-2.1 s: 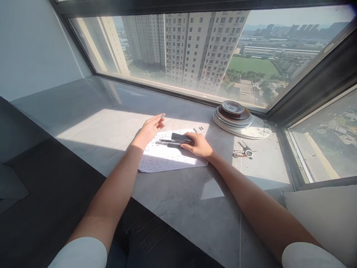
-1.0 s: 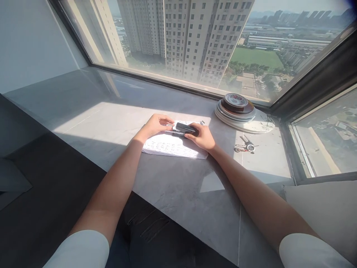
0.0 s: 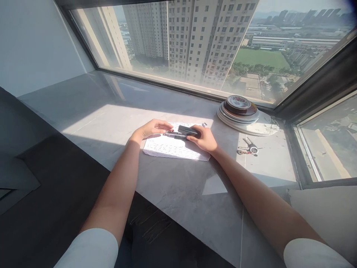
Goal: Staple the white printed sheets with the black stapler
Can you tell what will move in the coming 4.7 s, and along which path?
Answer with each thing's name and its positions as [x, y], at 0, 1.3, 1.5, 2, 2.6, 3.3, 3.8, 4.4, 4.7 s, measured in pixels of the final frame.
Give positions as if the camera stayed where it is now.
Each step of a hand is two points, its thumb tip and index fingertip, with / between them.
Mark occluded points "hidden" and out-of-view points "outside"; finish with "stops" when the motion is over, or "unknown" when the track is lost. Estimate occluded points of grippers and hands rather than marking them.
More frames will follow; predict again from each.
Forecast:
black stapler: [186, 133] [197, 140] [197, 140] [197, 140] [197, 140] [197, 140] [197, 140] [173, 135] [175, 136]
left hand: [169, 134]/[173, 129] [137, 105]/[136, 118] [133, 105]/[133, 118] unknown
right hand: [187, 137]/[188, 133] [204, 121]/[204, 119] [194, 125]/[194, 123] [159, 125]/[156, 119] [151, 127]/[143, 121] [181, 125]/[174, 125] [179, 125]/[174, 127] [169, 142]/[168, 137] [177, 142]/[168, 135]

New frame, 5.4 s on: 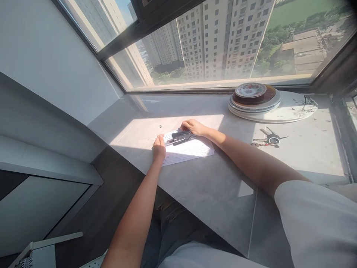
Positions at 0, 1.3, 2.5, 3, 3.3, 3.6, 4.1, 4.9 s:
left hand: [160, 136]/[165, 135] [161, 139]/[161, 133] [158, 130]/[160, 127] [159, 132]/[161, 130] [153, 127]/[155, 126] [155, 124]/[158, 123] [170, 139]/[170, 135] [171, 140]/[171, 136]
right hand: [181, 122]/[184, 132] [181, 134]/[177, 131] [201, 116]/[201, 117] [193, 114]/[193, 113] [180, 140]/[180, 137] [180, 139]/[185, 137] stops

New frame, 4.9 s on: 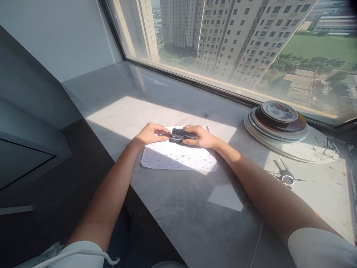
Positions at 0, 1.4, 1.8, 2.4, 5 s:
black stapler: [182, 136] hidden [156, 146] [161, 155] [161, 155]
left hand: [168, 139]/[170, 134] [174, 138]/[173, 139] [171, 131]/[171, 129] [143, 115]/[143, 123] unknown

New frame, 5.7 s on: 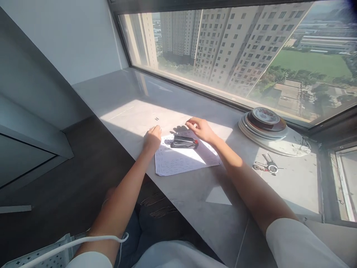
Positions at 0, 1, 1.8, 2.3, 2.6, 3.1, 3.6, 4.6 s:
black stapler: [185, 142] [224, 138] [216, 137] hidden hidden hidden [210, 150] [190, 157]
left hand: [159, 130]/[161, 135] [159, 131]/[160, 134] [159, 130]/[160, 134] [158, 130]/[158, 134] [159, 132]/[159, 134] [157, 135]/[159, 134] [156, 132]/[160, 135] [165, 145]/[165, 138]
right hand: [186, 125]/[186, 128] [214, 140]/[220, 139] [209, 128]/[209, 137] [209, 128]/[208, 136] [206, 131]/[208, 136] [205, 132]/[207, 139] [210, 145]/[213, 140] [180, 139]/[183, 139]

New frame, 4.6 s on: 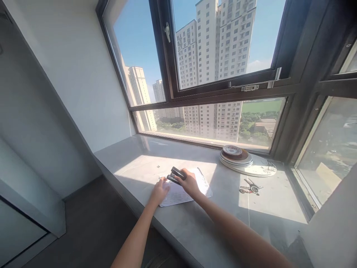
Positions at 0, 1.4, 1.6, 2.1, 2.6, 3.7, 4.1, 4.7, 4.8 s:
black stapler: [177, 176] [179, 182] [179, 182] [179, 182] [175, 179] [173, 182] [173, 183] [178, 182] [177, 181]
left hand: [168, 187]/[168, 181] [164, 178]/[169, 181] [165, 178]/[170, 180] [159, 177]/[169, 179] [168, 182]/[167, 179] [168, 181]/[166, 183] [166, 180]/[166, 184] [163, 179]/[166, 185] [167, 182]/[168, 190]
right hand: [177, 176]/[180, 176] [189, 180]/[184, 175] [188, 179]/[184, 176] [184, 178]/[182, 178] [181, 183]/[178, 182] [174, 188]/[169, 187] [175, 187]/[168, 187] [177, 184]/[173, 178] [174, 188]/[167, 183]

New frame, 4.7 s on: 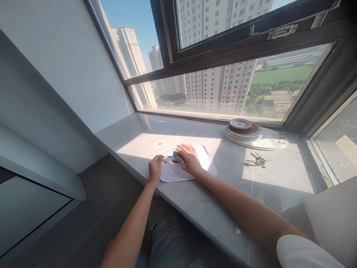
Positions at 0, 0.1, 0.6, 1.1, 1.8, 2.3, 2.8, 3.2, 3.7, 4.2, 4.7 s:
small strip of staples: [160, 144] [160, 144] [160, 144] [160, 144] [160, 144] [160, 144] [161, 145] [162, 147] [165, 150] [169, 156] [167, 155]
left hand: [163, 155]/[166, 160] [167, 157]/[169, 165] [174, 163]/[172, 173] [157, 160]/[158, 159] [158, 160]/[158, 160] [154, 151]/[157, 147] [159, 146]/[161, 146] [159, 150]/[164, 147] [166, 152]/[168, 150] [171, 156]/[173, 156] [170, 157]/[170, 153]
right hand: [177, 159]/[173, 153] [175, 163]/[167, 159] [176, 165]/[166, 164] [209, 142]/[207, 140] [209, 144]/[205, 142] [211, 143]/[207, 140] [184, 163]/[183, 156] [185, 162]/[185, 159] [186, 162]/[187, 159] stops

